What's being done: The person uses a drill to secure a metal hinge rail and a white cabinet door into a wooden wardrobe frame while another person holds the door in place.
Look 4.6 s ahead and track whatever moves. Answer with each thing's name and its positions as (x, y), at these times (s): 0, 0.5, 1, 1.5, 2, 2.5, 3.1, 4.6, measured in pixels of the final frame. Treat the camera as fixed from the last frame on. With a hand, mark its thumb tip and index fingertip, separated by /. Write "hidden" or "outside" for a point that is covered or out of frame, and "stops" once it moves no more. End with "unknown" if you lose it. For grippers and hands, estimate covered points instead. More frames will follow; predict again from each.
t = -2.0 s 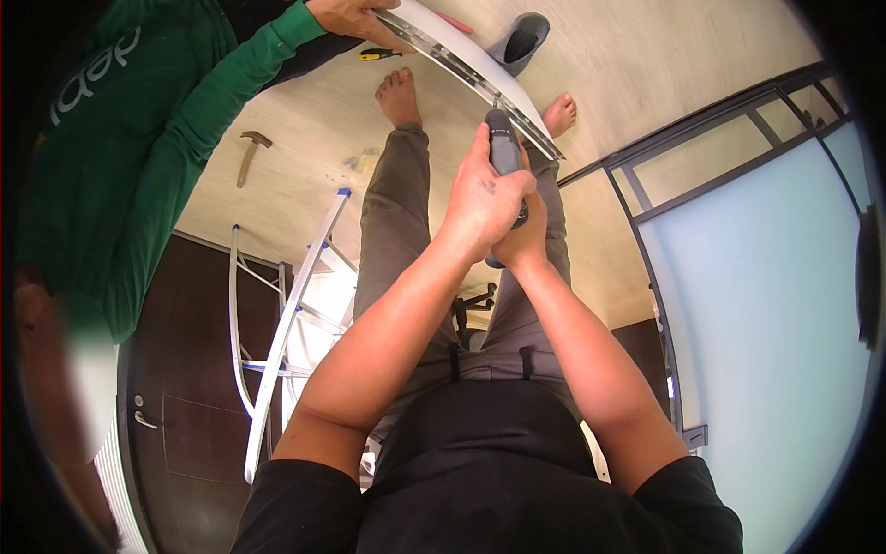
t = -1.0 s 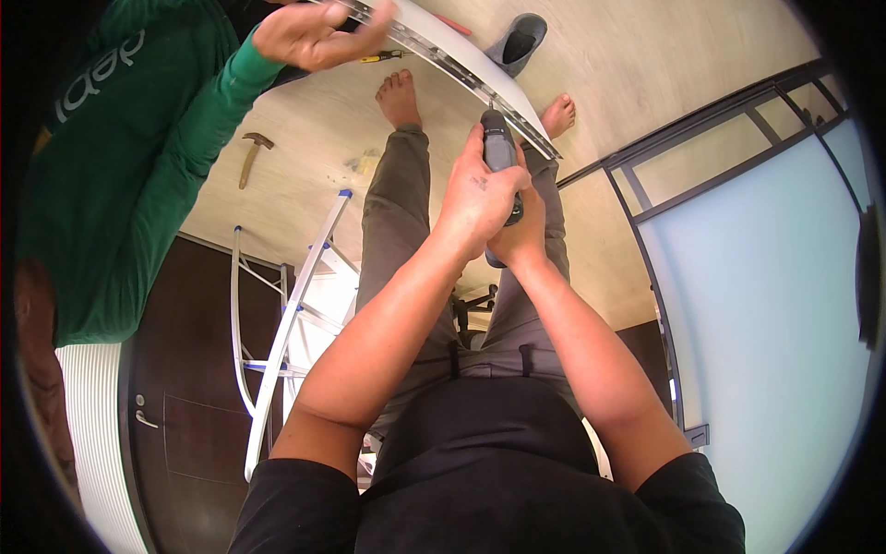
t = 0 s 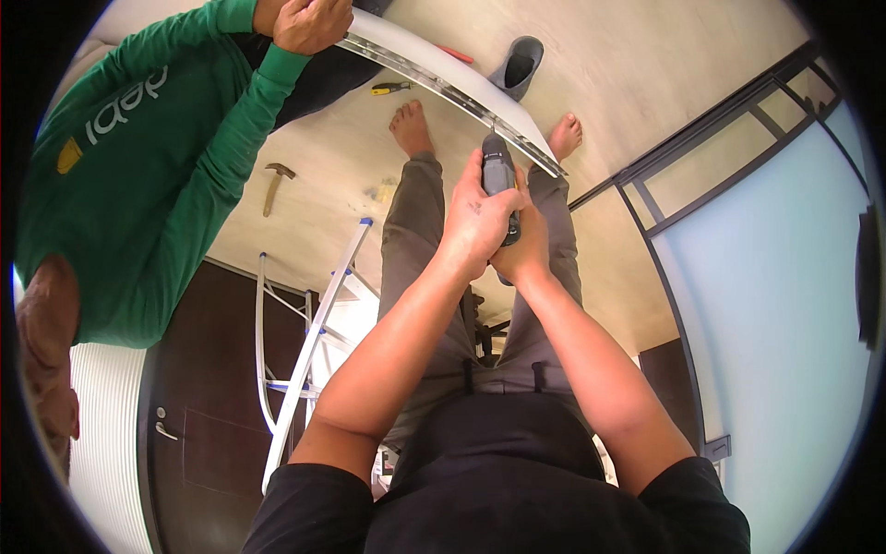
gray and yellow cordless drill: (498, 179) (491, 193) (490, 197) (494, 200) (502, 222) (517, 266) (515, 258) (522, 254)
left hand: (522, 198)/(485, 153) (457, 149)/(463, 150) (485, 128)/(487, 134) (491, 129)/(490, 133) (485, 138)/(488, 143) (385, 174)/(372, 178) (454, 86)/(424, 95) (426, 97)/(421, 108)
right hand: (483, 226)/(511, 161) (479, 222)/(509, 163) (482, 227)/(512, 164) (487, 229)/(517, 164) (502, 251)/(527, 183) (517, 287)/(520, 239) (513, 280)/(521, 233) (517, 280)/(526, 231)

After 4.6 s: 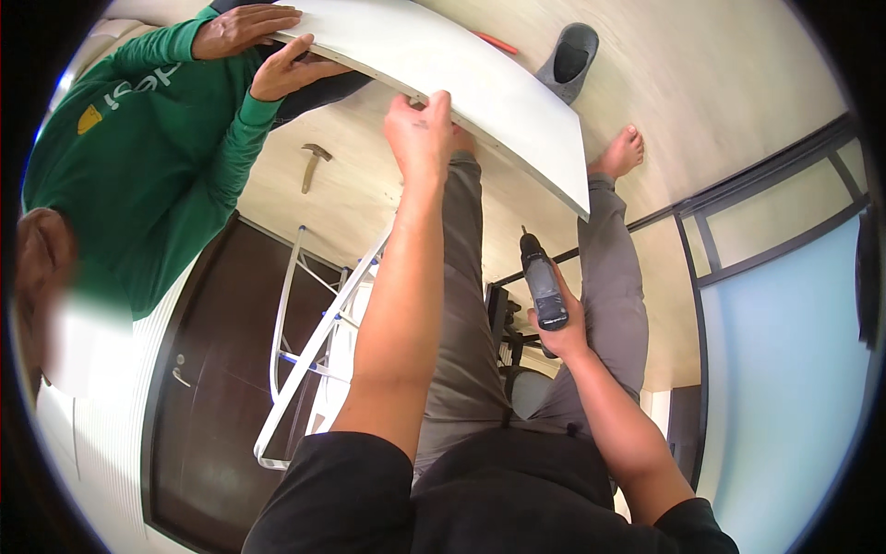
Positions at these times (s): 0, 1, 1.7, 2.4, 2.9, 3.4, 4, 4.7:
gray and yellow cordless drill: (543, 284) (550, 299) (583, 301) (565, 295) (567, 290) (569, 292) (573, 288) (580, 286)
white cabinet door with metal hinge rail: (450, 76) (468, 89) (470, 86) (507, 112) (513, 119) (519, 112) (518, 103) (518, 103)
left hand: (436, 93)/(434, 105) (548, 194)/(540, 177) (569, 176)/(569, 166) (580, 238)/(580, 211) (580, 177)/(567, 195) (576, 165)/(571, 181) (590, 202)/(583, 201) (604, 224)/(591, 205)
right hand: (531, 312)/(553, 259) (527, 329)/(561, 274) (561, 319)/(602, 277) (552, 312)/(597, 267) (558, 309)/(597, 264) (558, 312)/(601, 266) (563, 307)/(606, 262) (565, 306)/(608, 260)

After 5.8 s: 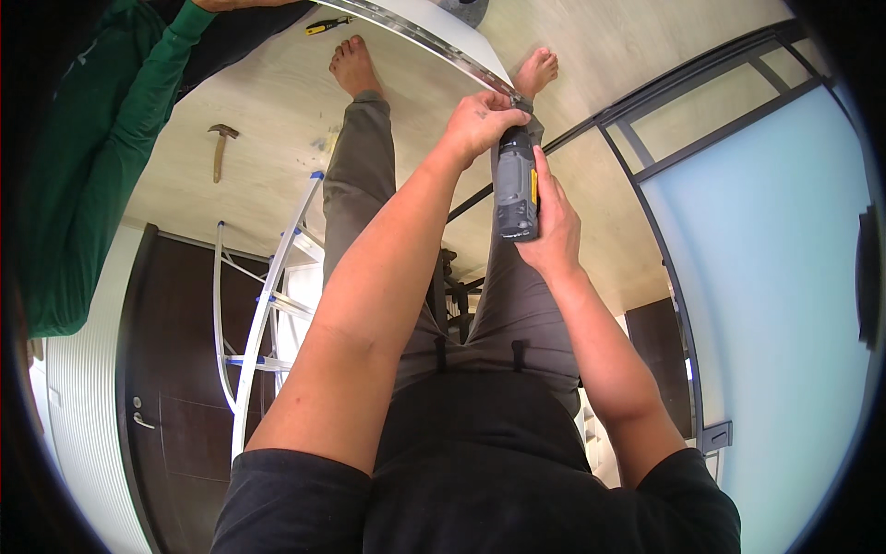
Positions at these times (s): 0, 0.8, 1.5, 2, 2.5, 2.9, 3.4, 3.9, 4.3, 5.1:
gray and yellow cordless drill: (516, 184) (512, 165) (518, 156) (525, 148) (525, 151) (526, 150) (531, 148) (534, 145) (531, 145) (527, 150)
left hand: (525, 115)/(510, 110) (528, 148)/(497, 138) unknown
right hand: (509, 208)/(544, 146) (520, 205)/(534, 134) (548, 199)/(534, 130) (551, 191)/(542, 122) (554, 195)/(540, 124) (553, 194)/(542, 123) (556, 192)/(546, 119) (559, 190)/(549, 117) (560, 191)/(547, 119) (559, 195)/(540, 125)

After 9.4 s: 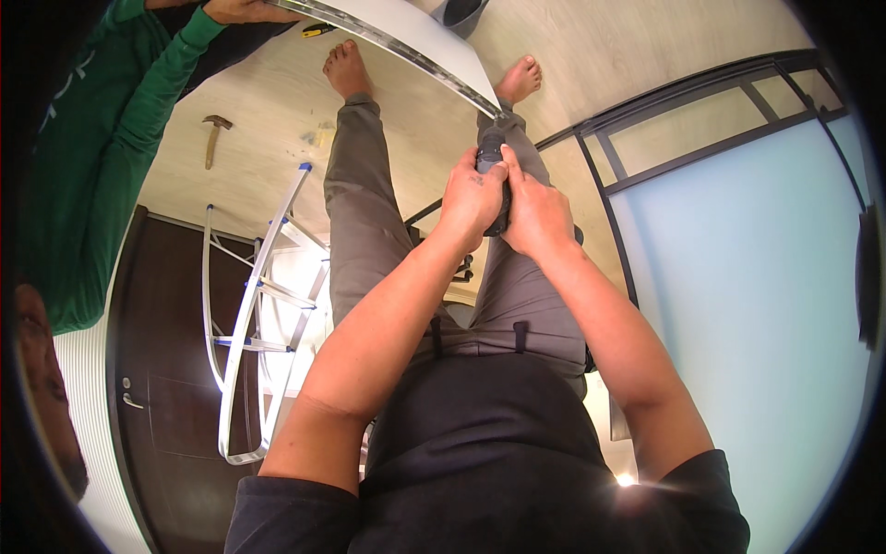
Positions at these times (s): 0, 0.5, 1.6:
gray and yellow cordless drill: (491, 170) (492, 170) (304, 151)
left hand: (502, 165)/(478, 153) (502, 165)/(479, 153) (300, 148)/(286, 146)

